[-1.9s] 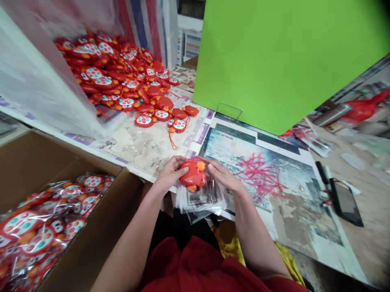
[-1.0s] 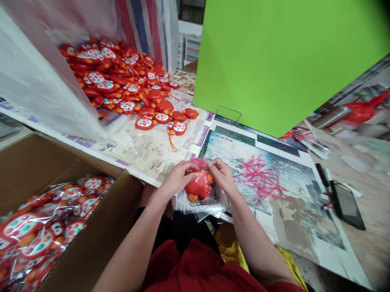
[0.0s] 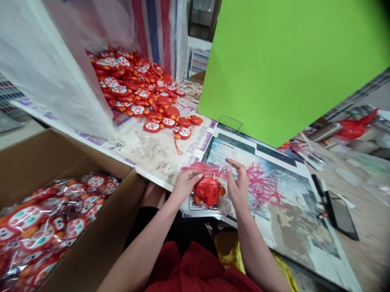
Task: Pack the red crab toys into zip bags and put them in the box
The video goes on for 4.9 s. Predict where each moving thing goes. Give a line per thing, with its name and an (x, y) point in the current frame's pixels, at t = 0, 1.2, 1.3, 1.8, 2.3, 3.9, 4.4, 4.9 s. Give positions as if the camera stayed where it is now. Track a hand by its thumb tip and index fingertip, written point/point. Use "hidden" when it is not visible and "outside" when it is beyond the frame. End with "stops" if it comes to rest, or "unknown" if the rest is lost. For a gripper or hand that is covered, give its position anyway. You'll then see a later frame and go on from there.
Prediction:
right hand: (228, 168)/(226, 163) (200, 170)/(193, 161) (200, 170)/(193, 163) (242, 161)/(242, 159) unknown

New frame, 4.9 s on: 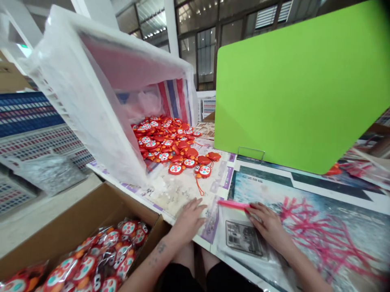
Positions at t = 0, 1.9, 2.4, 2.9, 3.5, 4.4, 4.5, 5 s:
red crab toy: (204, 170) (204, 170) (204, 170) (204, 170) (204, 170) (227, 177) (230, 180) (226, 187)
red crab toy: (176, 169) (176, 169) (176, 169) (176, 169) (200, 184) (197, 182) stops
red crab toy: hidden (194, 138) (216, 167) stops
red crab toy: hidden hidden hidden (172, 175) (178, 185) stops
left hand: (204, 220)/(208, 207) (186, 152)/(185, 151) (149, 152)/(137, 152) (172, 161)/(168, 161) (199, 176)/(196, 167) (229, 188)/(229, 180) (231, 191)/(232, 183) (229, 191)/(220, 173)

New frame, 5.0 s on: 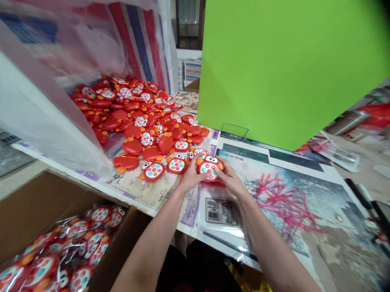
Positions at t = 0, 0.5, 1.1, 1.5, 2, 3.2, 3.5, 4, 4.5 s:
red crab toy: (208, 170) (208, 172) (241, 166) stops
red crab toy: (176, 165) (176, 165) (208, 172) (206, 169) (209, 171) (208, 164) (212, 164) (204, 171) (206, 169)
left hand: (212, 174)/(203, 154) (202, 163)/(199, 160) (210, 176)/(211, 165) (212, 175)/(203, 154) (203, 163)/(202, 156) (204, 159)/(207, 158) (204, 161)/(203, 153) (206, 164)/(204, 156) (210, 176)/(205, 153)

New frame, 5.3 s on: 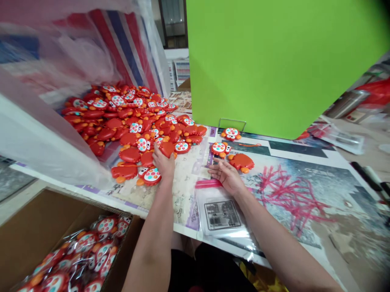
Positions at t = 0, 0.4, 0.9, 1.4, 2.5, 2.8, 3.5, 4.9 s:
red crab toy: (166, 149) (211, 164) (204, 167) (233, 151) (243, 142) stops
red crab toy: (152, 176) (152, 176) (152, 176) (152, 176) (210, 166) (229, 156) (240, 149) (240, 149)
red crab toy: (147, 158) (147, 158) (147, 158) (147, 158) (147, 158) (147, 158) (195, 168) (214, 159)
left hand: (171, 154)/(154, 143) (209, 172)/(214, 165) (203, 162)/(200, 152) (182, 164)/(173, 153) (210, 173)/(199, 154) (186, 157)/(175, 146) (193, 163)/(190, 156) (178, 153)/(174, 147)
right hand: (218, 162)/(214, 160) (217, 162)/(216, 156) (210, 169)/(211, 156) (235, 155)/(228, 156) (217, 160)/(212, 160) (236, 155)/(227, 153) (208, 170)/(206, 160) (220, 160)/(219, 161)

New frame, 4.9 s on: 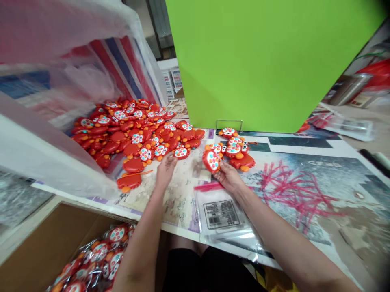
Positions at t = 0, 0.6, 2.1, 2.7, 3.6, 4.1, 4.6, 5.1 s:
red crab toy: (211, 161) (229, 151) stops
red crab toy: hidden hidden (179, 175) (183, 171) (188, 170) (201, 171) stops
left hand: (176, 159)/(173, 153) (147, 167)/(132, 160) (203, 174)/(192, 158) (186, 167)/(179, 159) (174, 165)/(186, 157) (199, 177)/(193, 157) (197, 172)/(194, 160) (205, 180)/(190, 157)
right hand: (217, 161)/(217, 162) (220, 162)/(218, 154) (212, 171)/(209, 158) (214, 165)/(213, 157) (197, 192)/(198, 167) (202, 177)/(200, 171) (206, 172)/(206, 166) (209, 167)/(206, 167)

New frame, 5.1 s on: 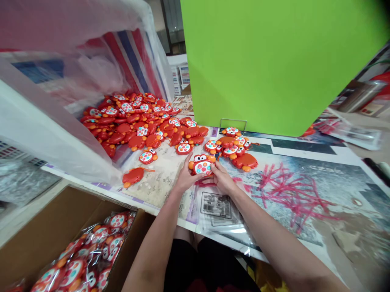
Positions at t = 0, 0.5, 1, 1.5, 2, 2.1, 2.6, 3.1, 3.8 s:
red crab toy: (202, 167) (221, 148) (216, 154) stops
red crab toy: (133, 176) (133, 176) (175, 164) (214, 164) (205, 170) (205, 171) (205, 159) (254, 179) (254, 179)
red crab toy: (147, 157) (147, 157) (147, 157) (147, 157) (147, 157) (147, 157) (147, 157) (145, 155) (208, 158)
left hand: (205, 175)/(192, 152) (167, 161)/(158, 152) (180, 159)/(179, 156) (212, 176)/(205, 152) (201, 166)/(194, 152) (202, 166)/(193, 152) (211, 165)/(194, 142) (168, 148)/(157, 142) unknown
right hand: (209, 163)/(207, 163) (225, 155)/(216, 155) (210, 172)/(201, 163) (218, 162)/(206, 160) (210, 167)/(204, 156) (211, 168)/(204, 156) (211, 172)/(209, 156) (209, 164)/(198, 164) (215, 161)/(211, 159)

